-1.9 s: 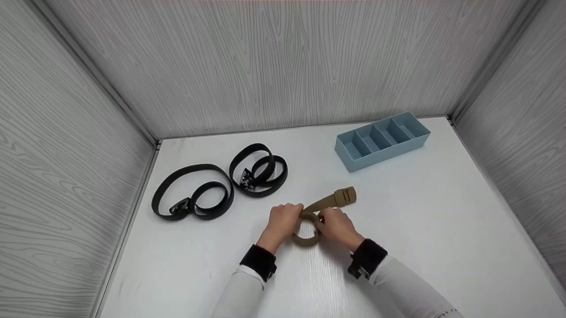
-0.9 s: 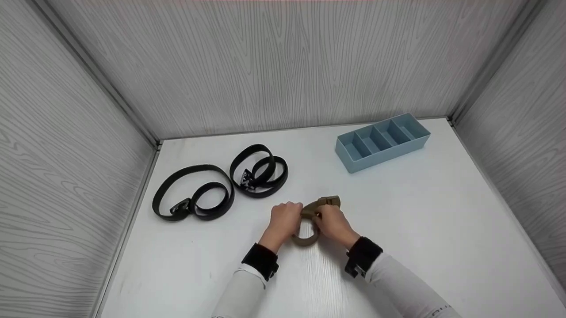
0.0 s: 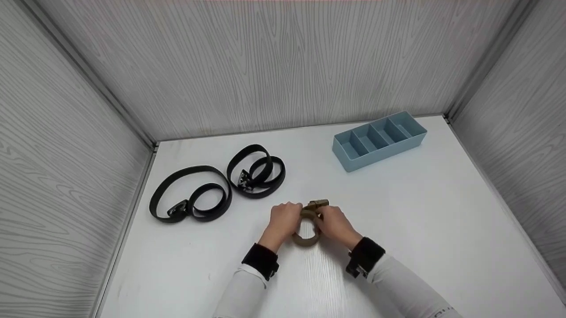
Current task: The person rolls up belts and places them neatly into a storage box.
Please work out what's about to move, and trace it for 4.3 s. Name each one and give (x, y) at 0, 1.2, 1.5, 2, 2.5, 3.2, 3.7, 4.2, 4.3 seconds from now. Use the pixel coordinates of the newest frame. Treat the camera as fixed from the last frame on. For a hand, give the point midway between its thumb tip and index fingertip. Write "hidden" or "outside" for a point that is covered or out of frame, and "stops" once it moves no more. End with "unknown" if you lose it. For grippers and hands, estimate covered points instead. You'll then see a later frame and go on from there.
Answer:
tan canvas belt: (308, 225) (307, 226) (307, 226) (308, 226) (312, 227) (318, 222) (326, 213) (351, 177) (356, 168)
blue divided storage box: (379, 141) (379, 141) (378, 142) (366, 152) (362, 159) stops
left hand: (294, 211) (292, 211) (292, 212) (299, 211) (309, 208) (313, 201) (316, 196) (314, 186) (316, 183)
right hand: (310, 214) (347, 166) (348, 166) (327, 171) (315, 178) (318, 205) (326, 199) (353, 164) (358, 155)

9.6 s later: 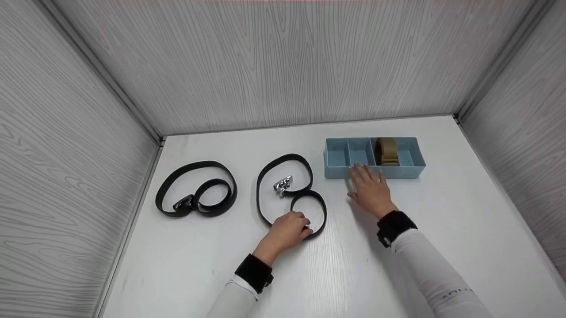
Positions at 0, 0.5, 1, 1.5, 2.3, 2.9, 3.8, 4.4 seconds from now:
black belt with silver buckle: (294, 196) (296, 196) (301, 197) (297, 200) (296, 204) (303, 205) (303, 203) (307, 210)
left hand: (306, 223) (307, 225) (304, 218) (307, 230) (287, 237) (273, 231) (285, 200) (286, 207)
right hand: (345, 176) (329, 184) (334, 205) (322, 227) (326, 202) (382, 209) (375, 214) (377, 217)

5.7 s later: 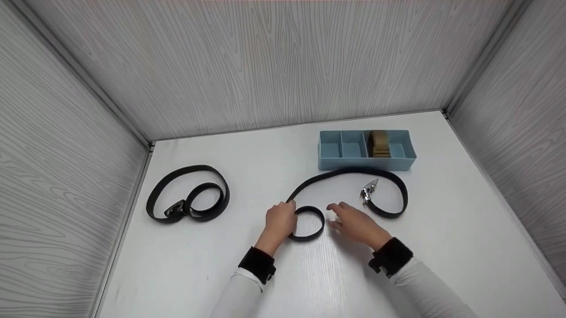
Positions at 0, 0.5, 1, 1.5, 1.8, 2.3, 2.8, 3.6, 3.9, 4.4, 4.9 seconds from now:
black belt with silver buckle: (313, 208) (313, 207) (313, 207) (312, 207) (311, 207) (311, 209) (304, 209) (295, 207) (300, 207) stops
left hand: (289, 209) (297, 216) (301, 220) (304, 220) (305, 225) (305, 226) (296, 224) (290, 222) (297, 222) (300, 222) (285, 205)
right hand: (326, 211) (317, 214) (316, 224) (313, 222) (313, 223) (314, 223) (358, 191) (372, 197) (324, 206) (302, 207) (302, 207)

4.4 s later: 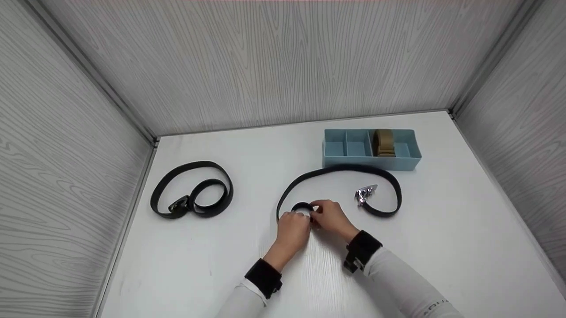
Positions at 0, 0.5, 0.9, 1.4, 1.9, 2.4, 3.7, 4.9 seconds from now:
left hand: (303, 220) (289, 203) (285, 205) (290, 203) (294, 210) (290, 208) (292, 206) (295, 206)

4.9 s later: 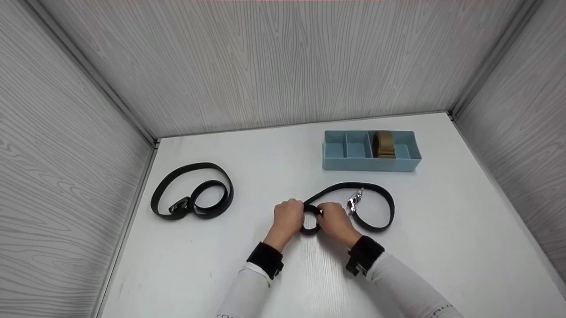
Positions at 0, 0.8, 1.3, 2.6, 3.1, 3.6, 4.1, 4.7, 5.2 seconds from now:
right hand: (314, 210) (369, 195) (391, 207) (312, 209) (311, 207) (317, 207) stops

